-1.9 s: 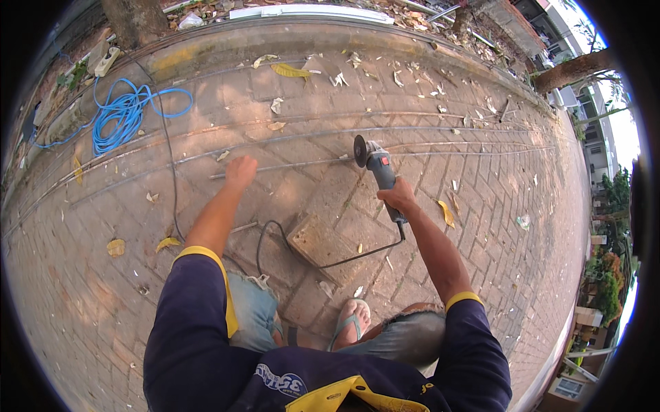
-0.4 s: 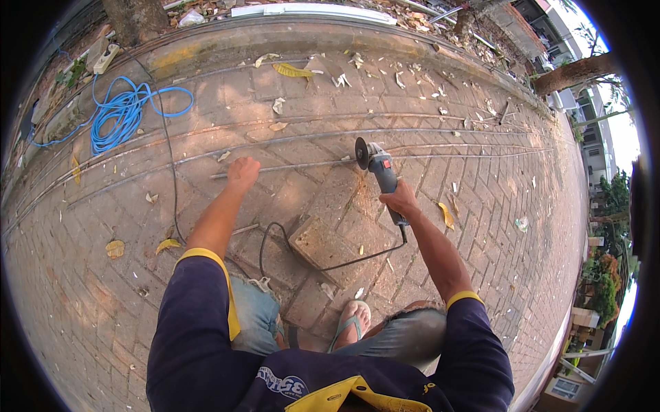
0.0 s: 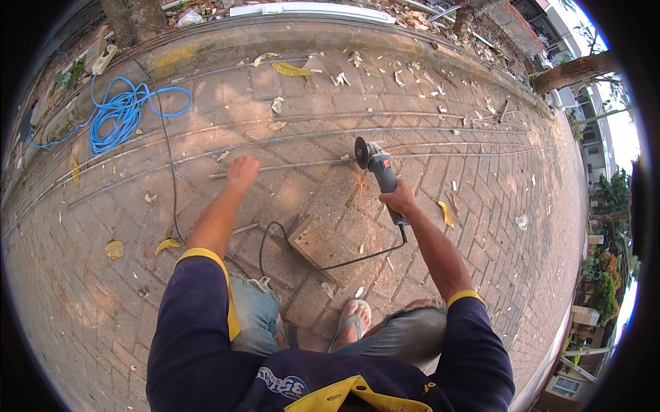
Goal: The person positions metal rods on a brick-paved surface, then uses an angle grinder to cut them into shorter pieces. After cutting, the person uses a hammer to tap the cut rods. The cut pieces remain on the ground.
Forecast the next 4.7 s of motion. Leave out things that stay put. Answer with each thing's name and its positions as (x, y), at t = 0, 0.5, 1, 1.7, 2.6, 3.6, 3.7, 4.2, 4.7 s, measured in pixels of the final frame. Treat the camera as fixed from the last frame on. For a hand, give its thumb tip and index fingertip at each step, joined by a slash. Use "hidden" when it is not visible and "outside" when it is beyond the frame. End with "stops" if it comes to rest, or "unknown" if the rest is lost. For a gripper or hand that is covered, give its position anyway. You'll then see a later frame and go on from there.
grey corded angle grinder: (383, 175) (383, 174) (382, 176) (382, 174) (383, 175) (383, 175) (382, 175) (381, 174) (393, 164)
short steel rod piece: (284, 167) (282, 167) (281, 166) (281, 165) (281, 166) (282, 166) (282, 166) (281, 167) (263, 182)
left hand: (251, 169)/(248, 169) (250, 170)/(248, 170) (251, 168)/(249, 169) (251, 168)/(248, 169) (251, 168)/(249, 169) (251, 168)/(249, 169) (251, 168)/(249, 169) (252, 166)/(250, 167) (282, 180)/(277, 180)

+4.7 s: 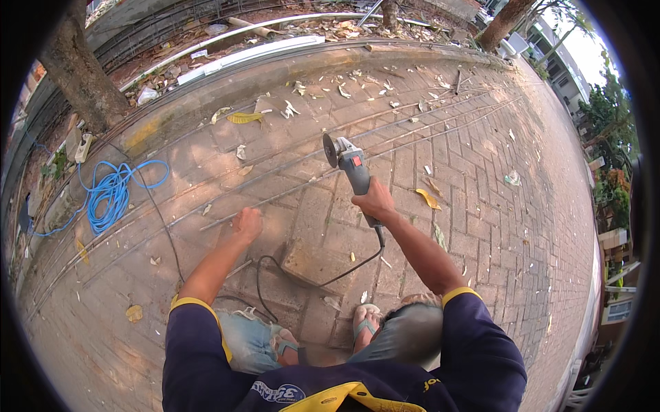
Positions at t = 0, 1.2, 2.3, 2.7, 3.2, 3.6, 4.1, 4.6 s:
grey corded angle grinder: (355, 170) (314, 111) outside (346, 41) (323, 90) (327, 93) (329, 99) (326, 102)
left hand: (264, 217)/(260, 218) (319, 250)/(319, 233) unknown
right hand: (357, 199)/(372, 188) (306, 153)/(323, 147) outside/(313, 0) (328, 55)/(339, 64) (314, 92)/(310, 99) (319, 92)/(314, 99) (321, 96)/(318, 105) (313, 105)/(319, 112)

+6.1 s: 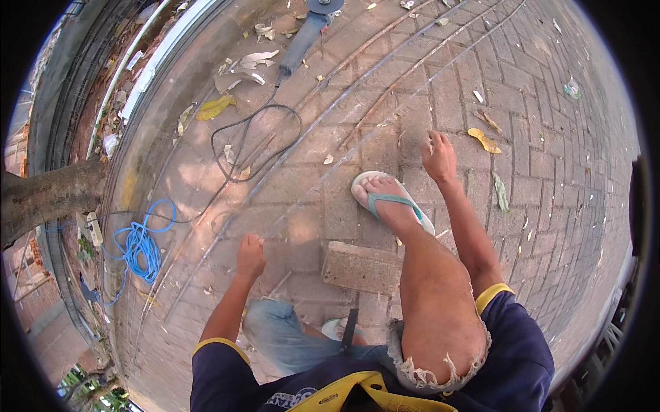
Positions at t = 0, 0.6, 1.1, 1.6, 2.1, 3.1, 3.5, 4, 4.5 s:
short steel rod piece: (292, 209) (291, 202) (291, 203) (284, 164) (260, 183) (235, 209) (201, 146) (176, 105) hidden
long steel rod: (438, 72) (437, 68) (443, 57) (420, 7) (451, 41) (419, 54) stops
left hand: (263, 241)/(259, 241) (257, 240)/(250, 250) (264, 235)/(260, 253) (284, 221)/(288, 239) (224, 205)/(207, 214) (225, 229)/(223, 233) (187, 182)/(184, 181) (144, 137)/(135, 128) outside/(261, 397)
right hand: (424, 143)/(428, 128) (385, 121)/(383, 107) (393, 102)/(394, 92) (361, 49)/(368, 41) (384, 115)/(383, 111) (426, 139)/(428, 128) (436, 161)/(442, 148) (434, 137)/(440, 129) (386, 286)/(369, 275)

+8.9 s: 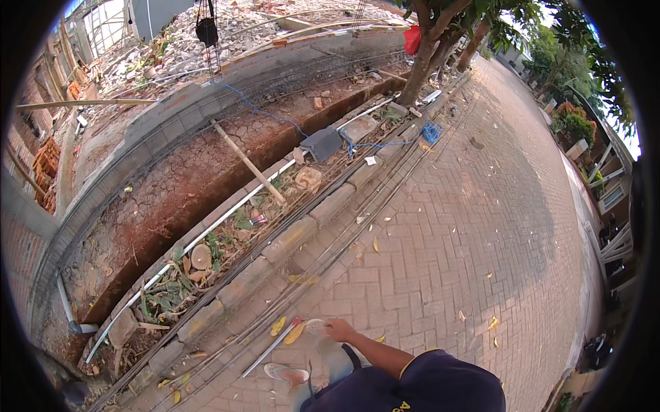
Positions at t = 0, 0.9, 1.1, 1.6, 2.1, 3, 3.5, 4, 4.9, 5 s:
metal rebar bender with red head: (271, 348) (277, 348) (279, 348) (352, 312) (468, 290) (512, 266) (536, 235) (539, 216) (548, 169) (550, 163)
left hand: outside/(268, 411) outside outside (276, 381)/(271, 381) (291, 298)/(288, 298) (452, 189)/(447, 189) (440, 208)/(434, 207) (487, 169)/(483, 169) (492, 163)/(487, 163) (492, 157)/(489, 158)
right hand: (325, 329)/(324, 327) (276, 346)/(289, 348) (281, 343)/(287, 347) (358, 303)/(356, 305) (488, 308)/(484, 307) (517, 301)/(515, 295) (538, 259)/(537, 257) (544, 233)/(543, 233) (555, 181)/(553, 181) (556, 173)/(554, 173)

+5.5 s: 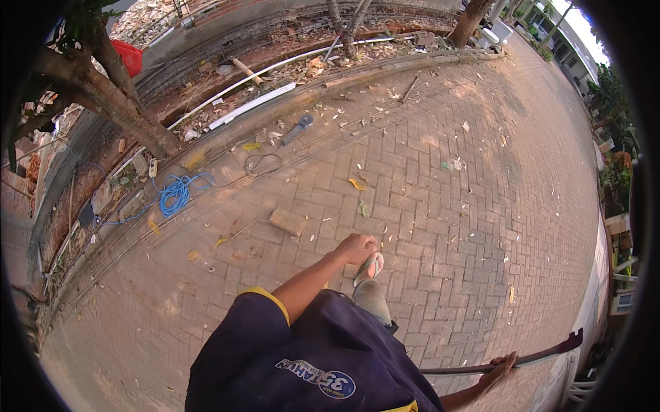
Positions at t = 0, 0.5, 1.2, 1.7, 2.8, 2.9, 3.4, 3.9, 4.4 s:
metal rebar bender with red head: (495, 366) (442, 193) (412, 116) (381, 130) (333, 125) (329, 125) (325, 128) (338, 136) (336, 137)
left hand: (369, 250)/(368, 244) (383, 195)/(376, 195) (357, 168)/(359, 173) (338, 166)/(342, 170) (340, 154)/(340, 157) (340, 154)/(341, 156) (342, 154)/(342, 156) (342, 159)/(342, 161) (341, 162)/(342, 163)
right hand: (516, 351)/(509, 355) (441, 200)/(446, 203) (410, 115)/(409, 122) (386, 127)/(385, 134) (332, 131)/(337, 129) (328, 131)/(333, 129) (328, 130)/(331, 130) (341, 138)/(342, 139) (337, 144)/(339, 142)

